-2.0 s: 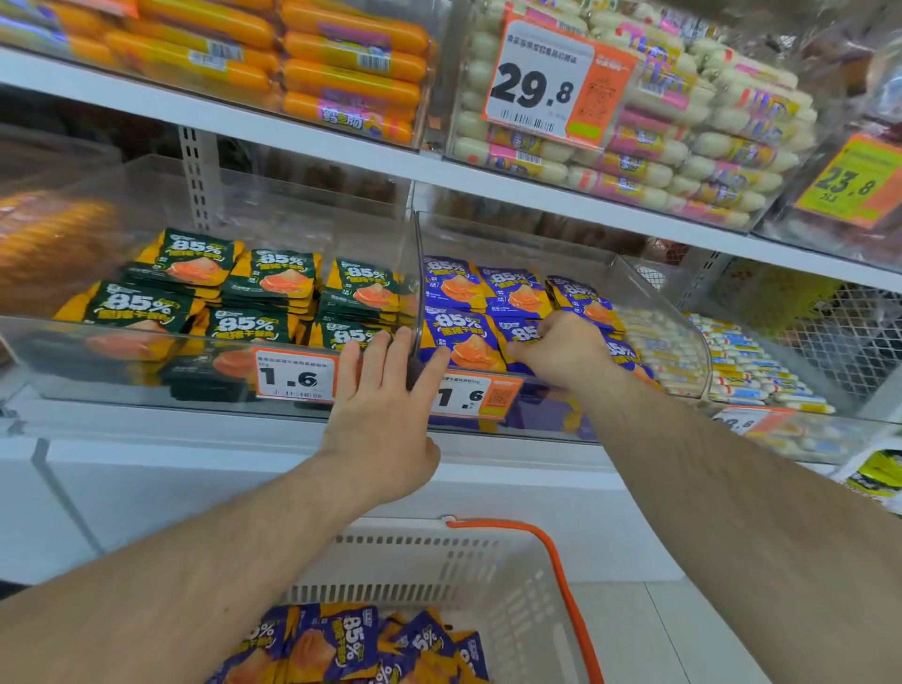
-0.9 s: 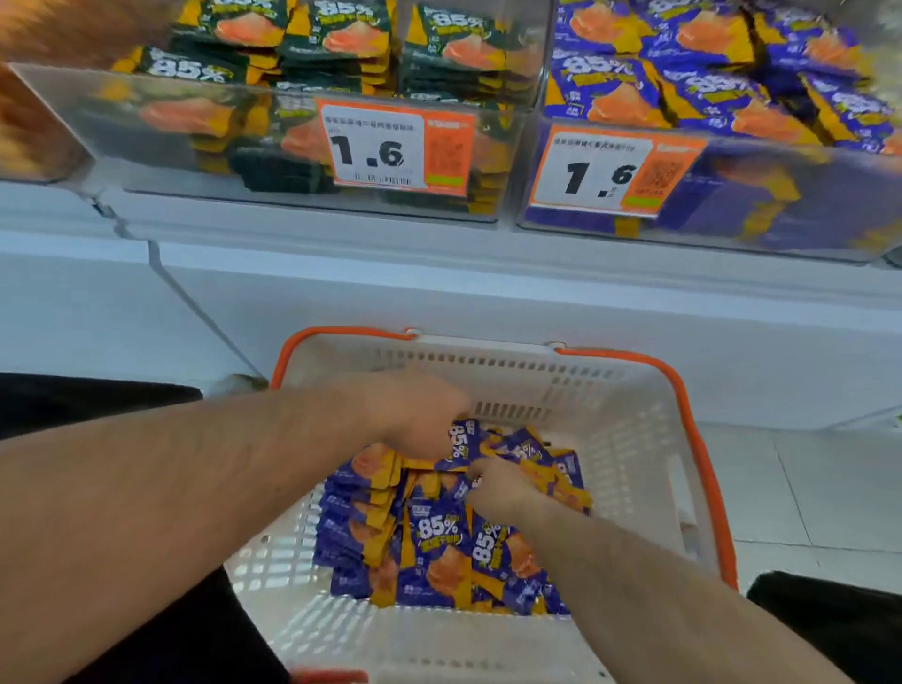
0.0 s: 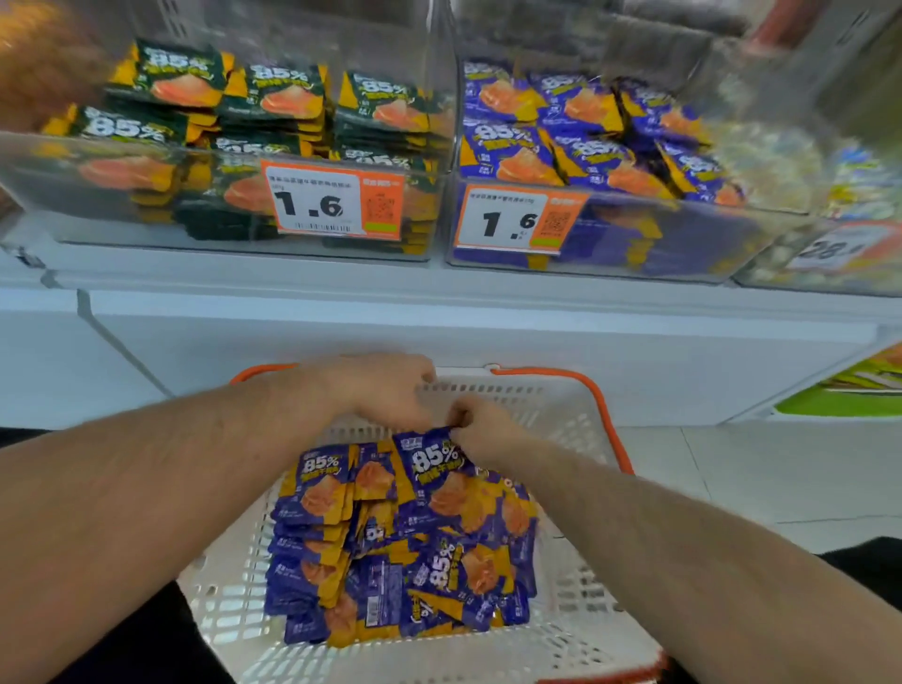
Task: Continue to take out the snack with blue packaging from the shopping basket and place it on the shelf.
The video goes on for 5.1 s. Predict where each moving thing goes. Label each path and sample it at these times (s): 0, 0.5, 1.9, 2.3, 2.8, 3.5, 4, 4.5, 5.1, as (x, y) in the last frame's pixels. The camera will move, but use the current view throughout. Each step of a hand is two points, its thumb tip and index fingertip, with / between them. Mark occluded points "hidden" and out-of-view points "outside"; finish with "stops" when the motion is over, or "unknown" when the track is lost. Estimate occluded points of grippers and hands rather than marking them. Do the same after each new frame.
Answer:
blue 85% snack packet: (440, 477) (550, 337) (695, 155) (699, 161) (711, 173) stops
blue 85% snack packet: (462, 570) (462, 570) (462, 570) (462, 570) (462, 570) (457, 568) (474, 441) (516, 299) (593, 73)
left hand: (435, 422)/(437, 376) (513, 316)/(524, 306) (515, 274)/(546, 188) (527, 262)/(556, 178) (439, 430)/(453, 424) (438, 457)/(445, 448) (434, 427)/(431, 393) (472, 281)/(485, 279) (491, 109)/(497, 95)
right hand: (461, 435)/(451, 432) (553, 274)/(569, 258) (666, 178)/(684, 172) (691, 178)/(690, 182) (472, 402)/(472, 409) (473, 559)/(461, 508) (490, 434)/(477, 430) (541, 290)/(531, 281) (567, 152)/(616, 106)

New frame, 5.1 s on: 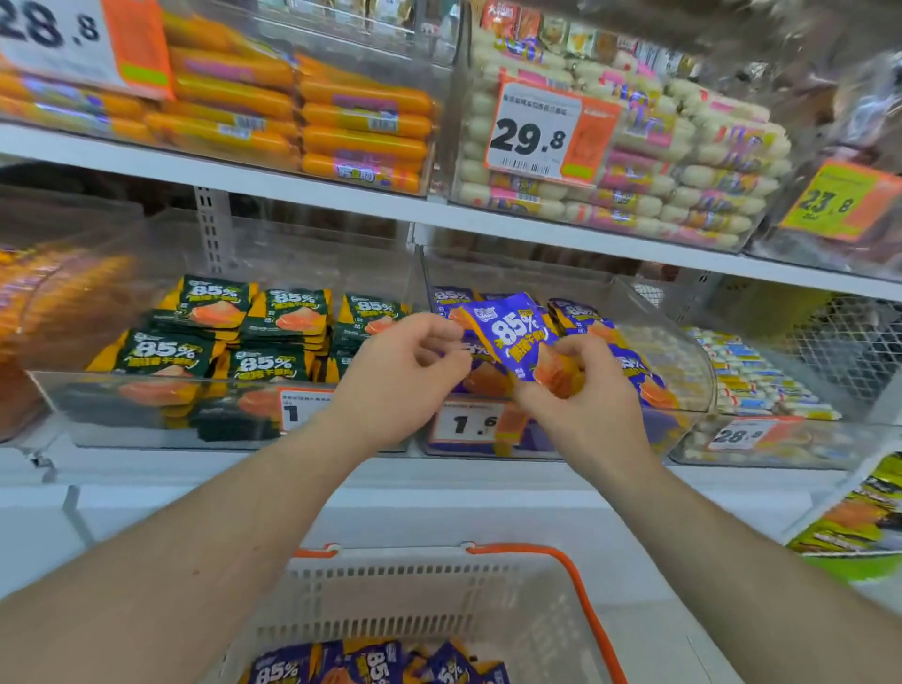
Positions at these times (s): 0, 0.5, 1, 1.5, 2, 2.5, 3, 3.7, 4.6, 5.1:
blue 85% snack packet: (524, 343) (457, 299) (454, 302) (461, 306) stops
blue 85% snack packet: outside outside outside outside outside outside outside (465, 540) (542, 339) (514, 305)
left hand: (458, 356)/(461, 345) (444, 355)/(438, 314) (441, 354)/(433, 318) (438, 360)/(449, 349) (427, 614)/(432, 622) (417, 629)/(431, 627) (411, 613)/(416, 609) (433, 530)/(432, 524) (450, 323)/(456, 317) (453, 353)/(451, 298)
right hand: (515, 382)/(545, 353) (455, 285)/(478, 304) (447, 333)/(459, 311) (470, 297)/(471, 293) (472, 542)/(471, 565) outside/(447, 677) outside (483, 543)/(473, 527) (522, 383)/(558, 362) (504, 301)/(522, 289)

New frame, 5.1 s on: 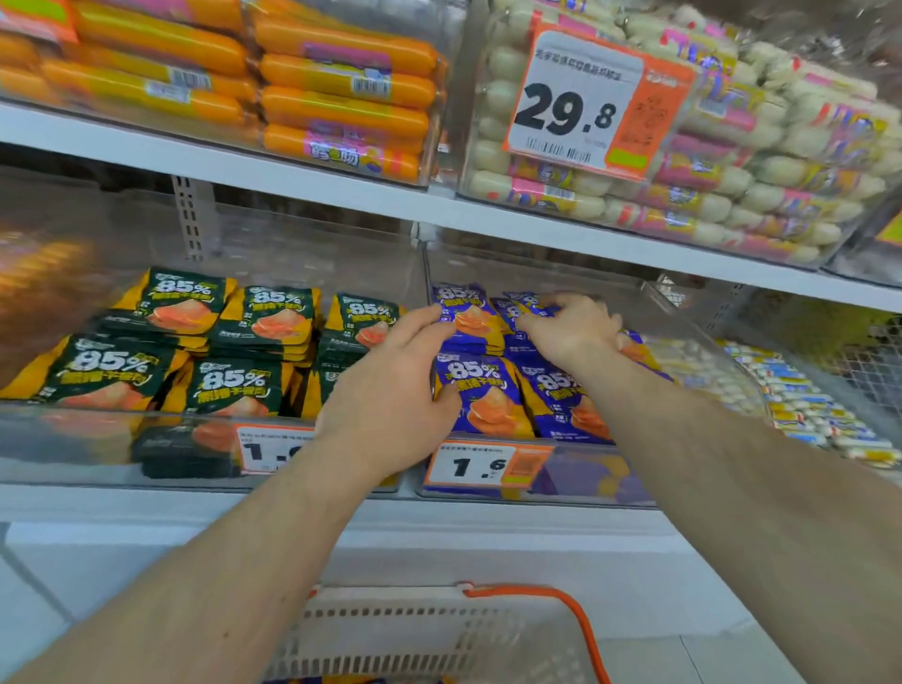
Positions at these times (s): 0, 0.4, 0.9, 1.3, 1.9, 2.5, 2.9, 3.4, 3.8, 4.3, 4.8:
blue 85% snack packet: outside outside outside outside outside outside outside (445, 672) (509, 651) (651, 478) (622, 305)
left hand: (456, 381)/(456, 311) (458, 379)/(456, 311) (460, 378)/(456, 311) (460, 381)/(459, 314) (455, 553)/(466, 538) outside outside (444, 667)/outside (501, 599)/(504, 629) (614, 504)/(588, 490) (545, 366)/(503, 314)
right hand: (519, 311)/(539, 296) (511, 334)/(524, 305) (520, 339)/(521, 306) (533, 332)/(522, 305) (505, 431)/(506, 454) outside outside outside/(444, 652) (485, 662)/(495, 601) (583, 516)/(631, 433) (594, 323)/(635, 313)

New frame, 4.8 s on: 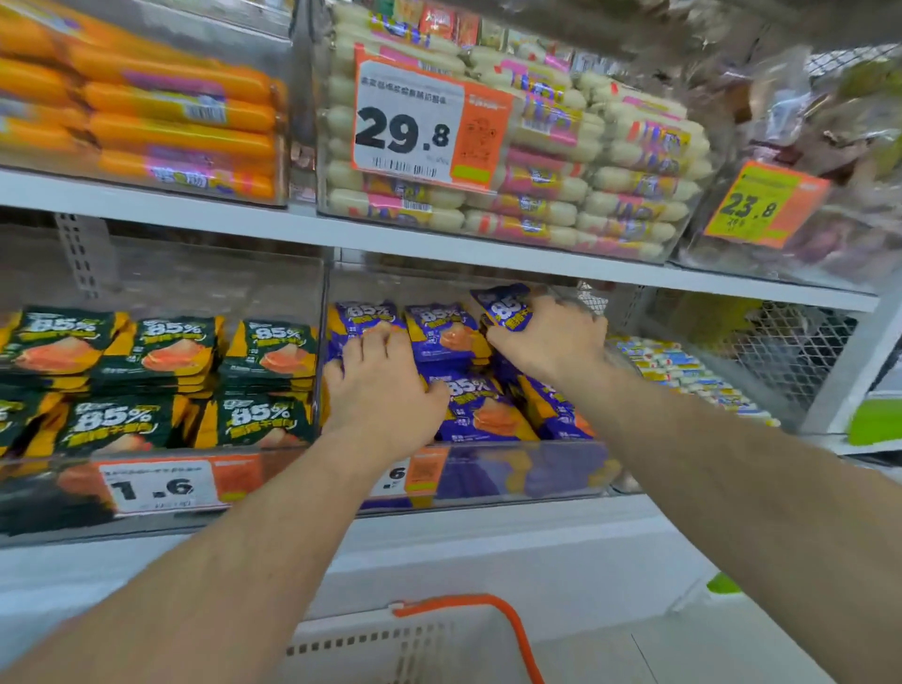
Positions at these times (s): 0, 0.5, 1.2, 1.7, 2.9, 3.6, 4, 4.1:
blue 85% snack packet: (510, 309) (500, 326) (498, 325) (520, 343) stops
blue 85% snack packet: outside outside outside outside outside (368, 634) (432, 393) (415, 372)
left hand: (441, 373)/(400, 326) (444, 375)/(407, 334) (460, 391)/(458, 343) (357, 605)/(350, 564) outside (357, 592)/(368, 580) (299, 470)/(321, 438) (299, 495)/(321, 435)
right hand: (490, 328)/(532, 316) (489, 327)/(516, 327) (517, 304)/(522, 324) (375, 480)/(379, 516) outside (405, 580)/(403, 538) (460, 392)/(496, 347) (437, 372)/(474, 329)

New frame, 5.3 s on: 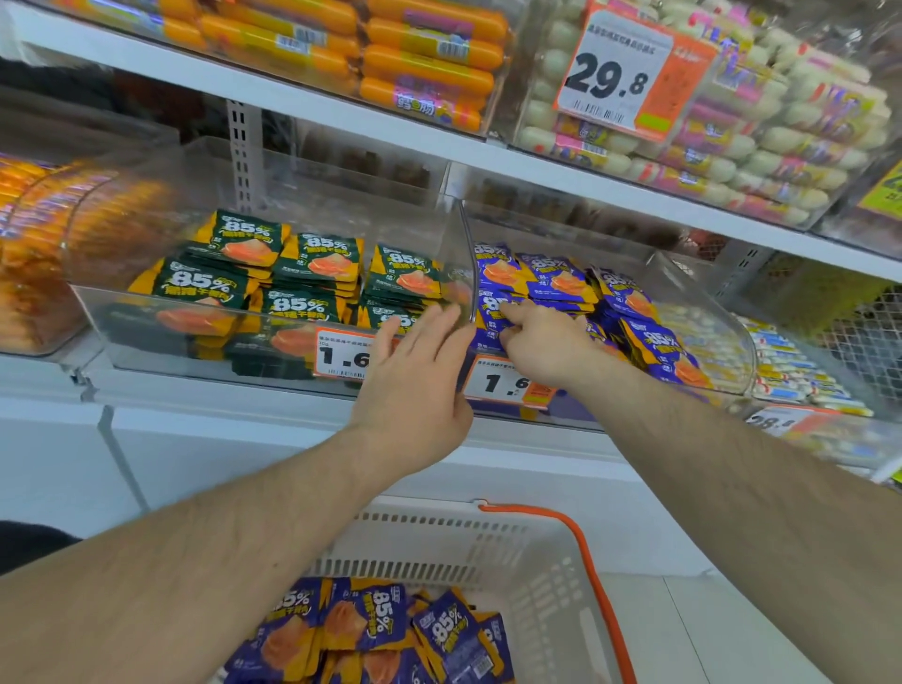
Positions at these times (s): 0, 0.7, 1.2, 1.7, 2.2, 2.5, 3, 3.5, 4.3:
blue 85% snack packet: (454, 636) (456, 629) (448, 629) (459, 584) (496, 505) (530, 485) (608, 307) (577, 306) (574, 328)
left hand: (454, 397)/(468, 334) (430, 566)/(446, 546) (415, 580)/(431, 555) (437, 563)/(419, 573) (460, 506)/(487, 473) (489, 463)/(525, 434) (490, 350)/(497, 308) (464, 387)/(470, 326) (458, 396)/(469, 337)
right hand: (508, 327)/(504, 307) (468, 610)/(465, 598) (433, 664)/(481, 622) (474, 603)/(467, 597) (493, 572)/(514, 512) (500, 538)/(531, 447) (572, 329)/(612, 289) (546, 309)/(579, 292) (577, 339)/(573, 312)

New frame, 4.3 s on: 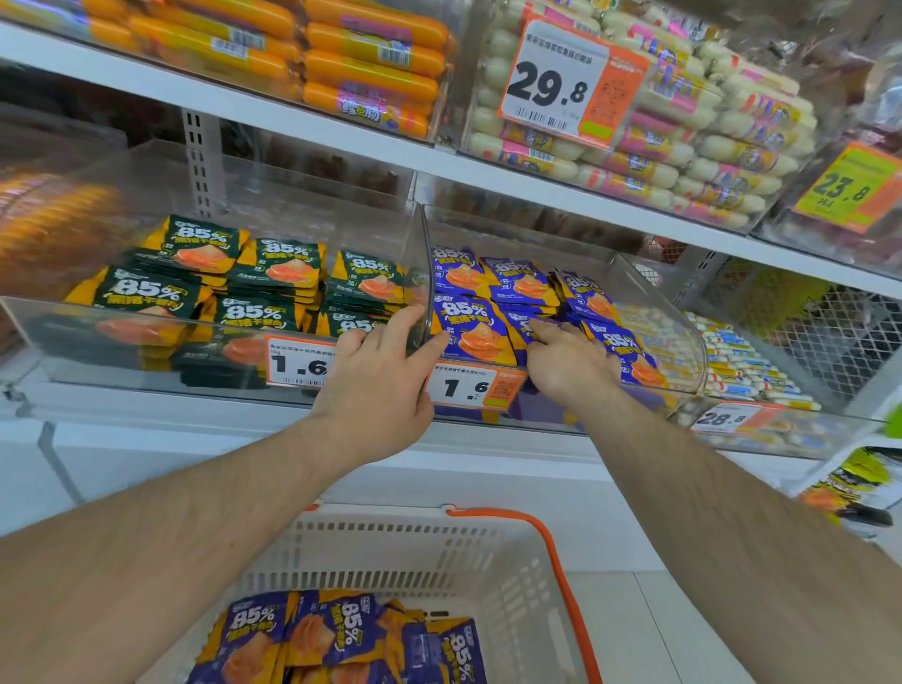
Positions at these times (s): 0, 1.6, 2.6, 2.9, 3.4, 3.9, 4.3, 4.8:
blue 85% snack packet: (333, 630) (344, 627) (474, 471) (534, 406) (615, 308) (613, 343) (616, 350) (616, 350)
left hand: (418, 402)/(428, 342) (323, 577)/(325, 577) (469, 438)/(468, 431) (519, 367)/(516, 359) (464, 435)/(490, 356) (461, 438)/(485, 359) (456, 486)/(489, 407) (360, 541)/(388, 489)
right hand: (536, 342)/(534, 315) (330, 662)/(352, 656) (426, 512)/(465, 449) (497, 427)/(529, 396) (589, 317)/(619, 295) (607, 356)/(614, 338) (612, 357)/(627, 353) (407, 585)/(406, 593)

